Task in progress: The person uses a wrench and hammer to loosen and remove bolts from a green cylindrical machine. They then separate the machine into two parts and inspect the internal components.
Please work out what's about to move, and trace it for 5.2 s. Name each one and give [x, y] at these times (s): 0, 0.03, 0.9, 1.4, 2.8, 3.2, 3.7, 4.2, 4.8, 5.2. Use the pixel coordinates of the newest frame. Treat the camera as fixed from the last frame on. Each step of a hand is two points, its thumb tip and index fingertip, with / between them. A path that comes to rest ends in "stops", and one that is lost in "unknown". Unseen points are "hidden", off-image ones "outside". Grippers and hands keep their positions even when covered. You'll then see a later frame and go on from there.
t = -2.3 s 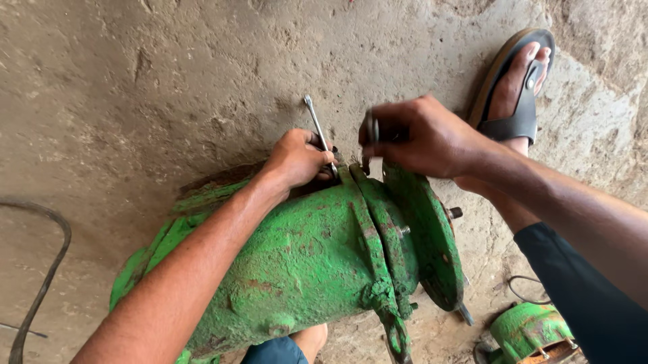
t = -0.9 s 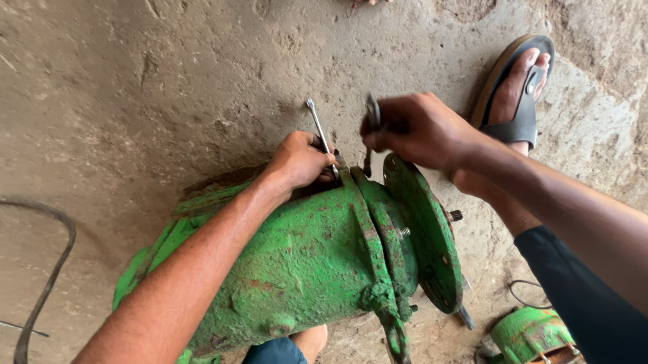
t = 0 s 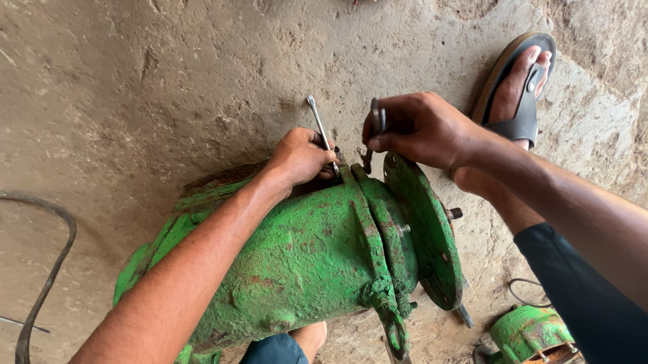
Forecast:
dark steel wrench: [373, 134] [371, 134] [369, 131] [362, 115] [367, 120] [362, 121] [373, 122] [370, 134] [370, 111] [372, 138]
right hand: [368, 139]/[364, 130] [367, 139]/[363, 131] [367, 133]/[363, 127] [361, 107]/[363, 110] [362, 119]/[359, 113] [361, 120]/[358, 116] [368, 128]/[364, 121] [368, 141]/[365, 134] [359, 111]/[355, 102] [374, 149]/[375, 142]

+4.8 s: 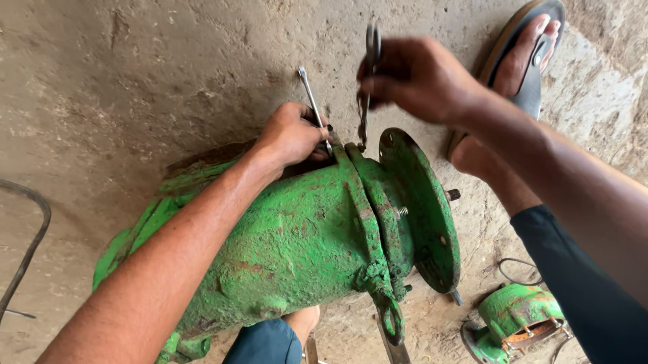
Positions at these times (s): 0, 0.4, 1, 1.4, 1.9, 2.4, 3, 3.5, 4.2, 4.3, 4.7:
dark steel wrench: [368, 88] [369, 117] [359, 101] [361, 88] [358, 118] [360, 78] [366, 102] [372, 90] [356, 94] [364, 88] [374, 108]
right hand: [356, 87]/[352, 78] [371, 129]/[372, 121] [354, 103]/[352, 97] [354, 81]/[353, 77] [359, 132]/[356, 118] [355, 72]/[356, 71] [367, 107]/[363, 101] [371, 88]/[366, 79] [354, 87]/[356, 90] [362, 79]/[361, 81] [369, 110]/[365, 103]

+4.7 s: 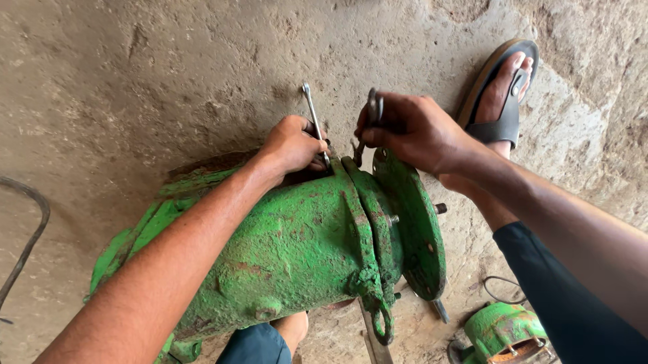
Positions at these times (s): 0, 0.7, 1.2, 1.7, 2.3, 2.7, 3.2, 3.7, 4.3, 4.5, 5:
dark steel wrench: [367, 126] [358, 104] [363, 123] [343, 113] [359, 121] [357, 127] [344, 116] [349, 128] [355, 95] [354, 119] [350, 131]
right hand: [362, 128]/[358, 121] [353, 101]/[356, 97] [361, 131]/[362, 122] [339, 108]/[338, 109] [360, 126]/[358, 117] [353, 137]/[350, 128] [341, 107]/[343, 107] [351, 133]/[350, 124] [350, 92]/[352, 93] [350, 118]/[347, 112] [347, 136]/[348, 127]

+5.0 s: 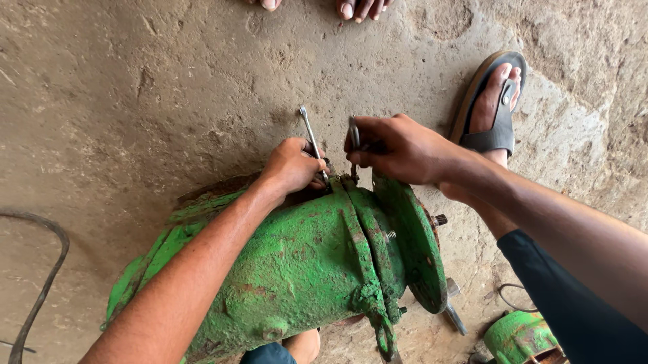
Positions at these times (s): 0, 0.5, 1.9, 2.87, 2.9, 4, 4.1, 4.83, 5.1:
dark steel wrench: [353, 148] [356, 124] [358, 145] [360, 139] [359, 141] [348, 131] [350, 128] [348, 130] [353, 115]
right hand: [351, 153]/[351, 144] [349, 129]/[346, 123] [354, 151]/[352, 143] [356, 145]/[352, 137] [356, 149]/[352, 141] [349, 135]/[345, 128] [351, 126]/[353, 127] [349, 136]/[346, 133] [354, 116]/[354, 117]

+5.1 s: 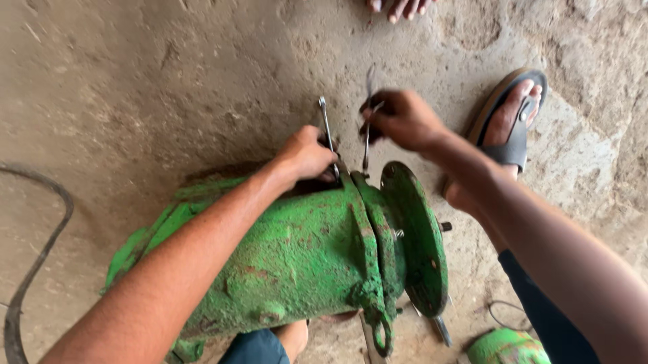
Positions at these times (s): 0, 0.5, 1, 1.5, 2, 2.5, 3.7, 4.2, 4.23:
dark steel wrench: [368, 118] [367, 131] [356, 150] [363, 158] [360, 160] [357, 162] [388, 102] [368, 144] [366, 145]
right hand: [369, 118]/[369, 120] [363, 136]/[360, 131] [366, 168]/[365, 158] [372, 180]/[373, 176] [365, 181]/[366, 178] [364, 181]/[366, 181] [377, 118]/[390, 120] [355, 152]/[358, 147] [354, 151]/[357, 146]

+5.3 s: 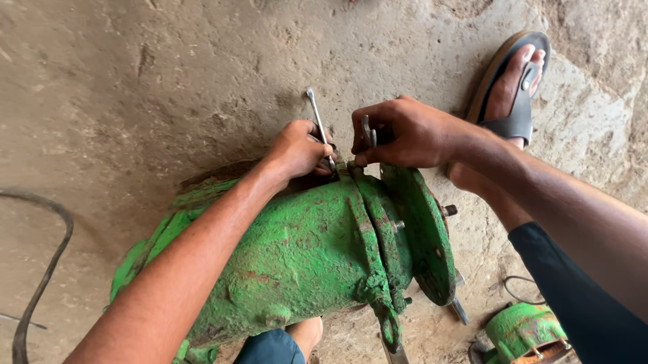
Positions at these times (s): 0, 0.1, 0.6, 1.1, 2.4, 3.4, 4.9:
dark steel wrench: [368, 136] [355, 126] [356, 96] [360, 129] [349, 128] [355, 145] [332, 142]
right hand: [356, 151]/[359, 139] [351, 141]/[353, 132] [346, 110]/[349, 106] [355, 146]/[360, 134] [350, 145]/[354, 131] [356, 157]/[359, 142] [328, 146]/[355, 150]

